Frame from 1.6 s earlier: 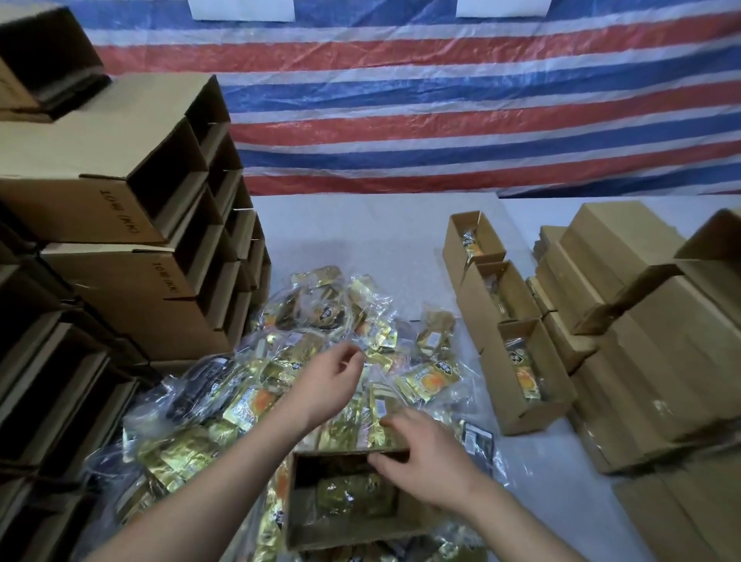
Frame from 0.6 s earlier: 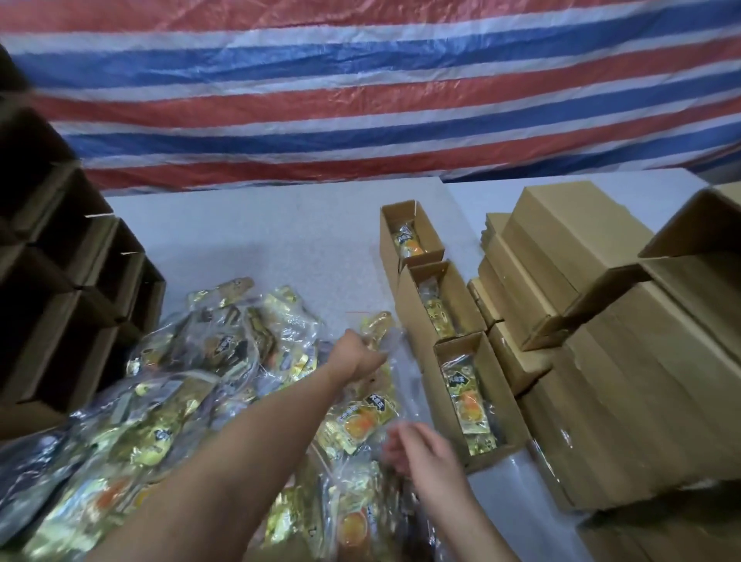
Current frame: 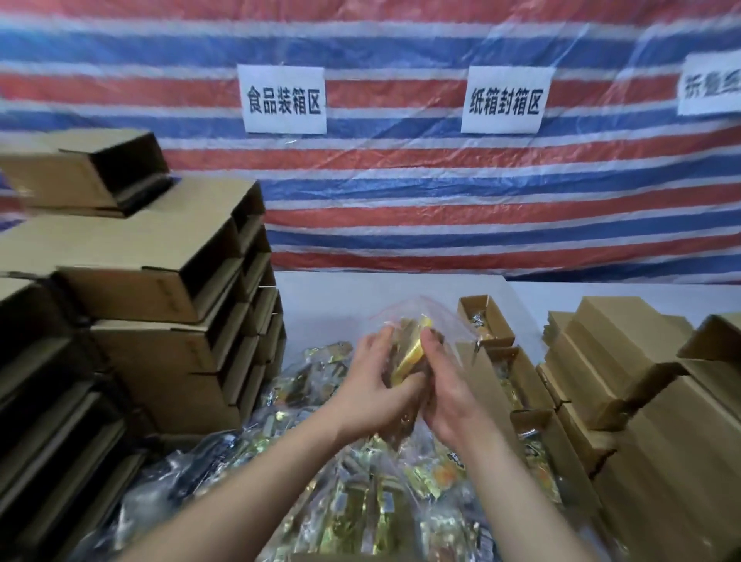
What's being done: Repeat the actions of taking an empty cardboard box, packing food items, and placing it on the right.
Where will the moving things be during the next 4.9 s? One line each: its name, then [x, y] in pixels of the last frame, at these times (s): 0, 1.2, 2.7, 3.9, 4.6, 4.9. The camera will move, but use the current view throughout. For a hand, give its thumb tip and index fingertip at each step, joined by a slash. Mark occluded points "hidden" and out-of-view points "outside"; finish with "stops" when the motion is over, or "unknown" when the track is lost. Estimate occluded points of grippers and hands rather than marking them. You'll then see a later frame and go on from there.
small open cardboard box: [353, 557] outside outside [435, 548] outside outside
clear bag of gold snack packets: [408, 362] outside outside [437, 561] outside outside
left hand: [426, 375]/[407, 319] [308, 546]/[322, 529] [314, 541]/[327, 550] [368, 483]/[356, 465] outside outside
right hand: [420, 330]/[395, 330] outside outside [450, 501]/[457, 510] outside outside

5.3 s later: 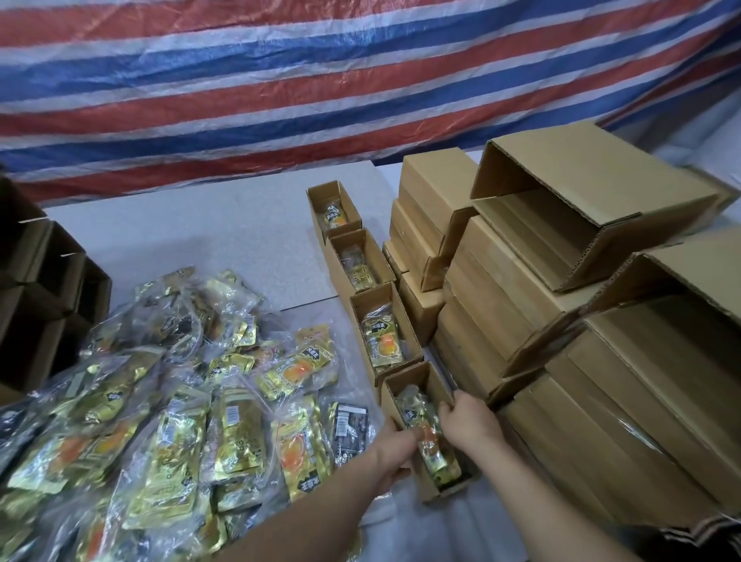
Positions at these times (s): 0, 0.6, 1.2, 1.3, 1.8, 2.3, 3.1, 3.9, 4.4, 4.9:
clear bag of gold snack packets: [427, 435] hidden hidden hidden hidden hidden hidden [392, 453] stops
small open cardboard box: outside outside outside outside outside outside [60, 166] [233, 514] [232, 522] [228, 527]
clear bag of gold snack packets: [171, 460] [171, 460] [171, 460] [171, 460] [171, 460] [171, 460] [171, 460] [171, 460] [171, 460] [181, 434]
left hand: [431, 429]/[418, 420] [246, 400]/[255, 416] outside outside outside outside outside [138, 479]/[150, 479] [144, 470]/[155, 470] [198, 448]/[158, 424]
right hand: [443, 398]/[452, 395] [301, 357]/[305, 370] outside outside outside outside outside [252, 463]/[249, 471] [242, 468]/[247, 451] [228, 480]/[248, 448]

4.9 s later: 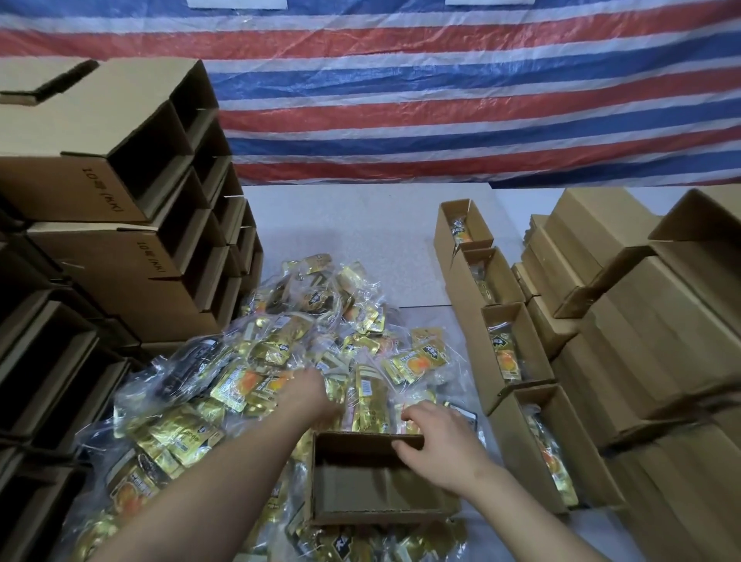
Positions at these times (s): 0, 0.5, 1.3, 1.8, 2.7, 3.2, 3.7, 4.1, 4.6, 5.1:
small open cardboard box: [380, 477] [382, 479] [376, 478] [376, 478] [376, 478] [368, 487] [373, 485] [376, 486] [369, 480] [363, 478]
clear bag of gold snack packets: [330, 392] [324, 392] [323, 384] [363, 279] [417, 389] [373, 474] [347, 483] [352, 486] [360, 485] [360, 485]
left hand: [343, 407]/[310, 379] [305, 415]/[303, 371] [314, 379]/[311, 364] [376, 264]/[364, 239] [342, 350]/[347, 332] [330, 415]/[336, 433] [332, 422]/[336, 434] [339, 425]/[339, 438] [320, 418]/[326, 431] [335, 383]/[333, 399]
right hand: [393, 437]/[400, 417] [380, 446]/[392, 422] [380, 416]/[386, 397] [345, 301]/[379, 235] [394, 409]/[394, 342] [374, 492]/[358, 471] [358, 510]/[339, 468] [370, 502]/[375, 507] [385, 418]/[380, 404] [384, 440]/[381, 422]

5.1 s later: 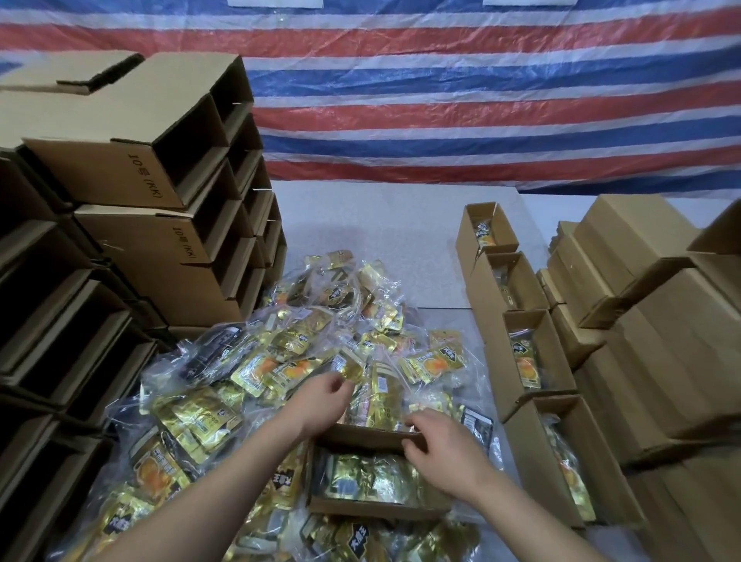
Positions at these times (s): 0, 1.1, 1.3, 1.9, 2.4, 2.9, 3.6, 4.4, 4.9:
small open cardboard box: [376, 473] [380, 476] [380, 476] [380, 476] [380, 476] [380, 476] [368, 486] [380, 486] [381, 490]
clear bag of gold snack packets: [382, 396] [380, 398] [388, 356] [379, 306] [406, 329] [405, 381] [365, 466] [361, 485] [363, 486]
left hand: [353, 377]/[350, 393] [372, 394]/[361, 388] [383, 364]/[366, 353] [389, 283]/[381, 298] [384, 279]/[423, 297] [373, 326]/[412, 338] [335, 419]/[345, 423] [338, 427]/[345, 442] [341, 430]/[349, 442]
right hand: [399, 437]/[396, 419] [429, 377]/[427, 399] [420, 352]/[421, 351] [416, 295]/[428, 276] [383, 316]/[391, 314] [379, 388]/[394, 343] [365, 506]/[358, 426] [384, 491]/[370, 480] [396, 511]/[402, 499]

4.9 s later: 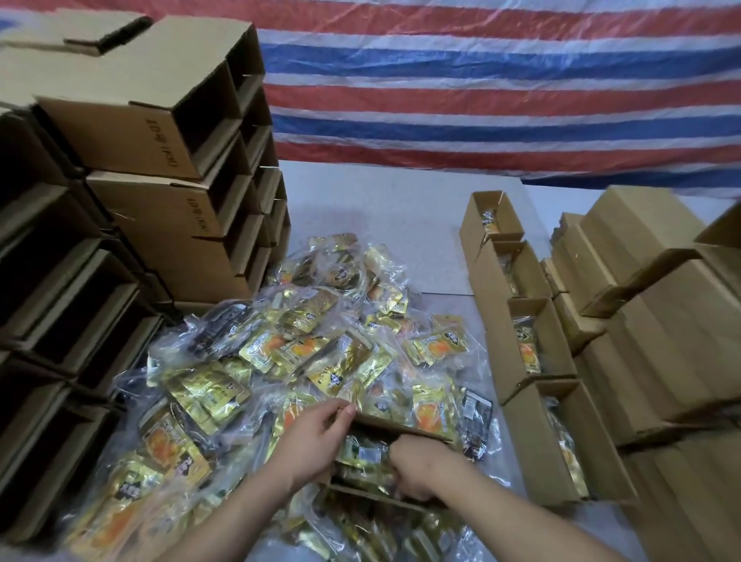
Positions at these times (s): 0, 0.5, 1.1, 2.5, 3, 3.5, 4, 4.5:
small open cardboard box: [391, 461] [386, 453] [386, 450] [521, 208] [521, 177] [513, 184] stops
clear bag of gold snack packets: [368, 460] [363, 449] [375, 450] [520, 210] [520, 168] [512, 175] stops
left hand: [353, 405]/[359, 416] [349, 397]/[355, 408] [349, 395]/[355, 409] [513, 209]/[507, 213] [522, 167]/[518, 177] [515, 173]/[514, 181] [510, 174]/[505, 182] [505, 172]/[501, 183]
right hand: [401, 483]/[406, 472] [376, 449]/[386, 462] [394, 408]/[388, 393] [553, 207]/[556, 197] [544, 167]/[535, 166] [535, 169]/[527, 169] stops

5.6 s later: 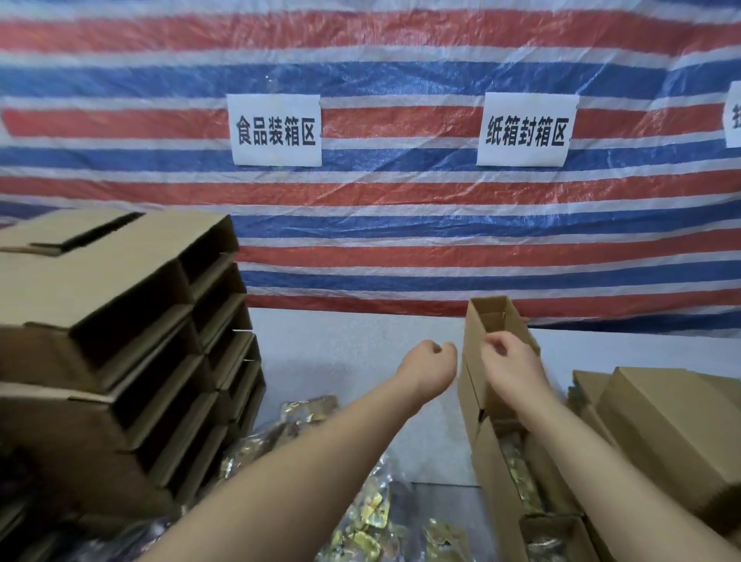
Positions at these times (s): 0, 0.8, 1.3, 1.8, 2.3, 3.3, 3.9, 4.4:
small open cardboard box: [81, 319] [81, 319] [87, 316] [119, 301] outside outside outside outside
left hand: [448, 341]/[446, 355] [32, 486]/[75, 491] [106, 315]/[81, 260] outside/[48, 237] [140, 556]/[183, 537] outside outside outside/[421, 548]
right hand: [483, 340]/[482, 331] [146, 471]/[121, 472] [109, 390]/[89, 384] [123, 250]/[148, 195] [270, 541]/outside outside outside outside

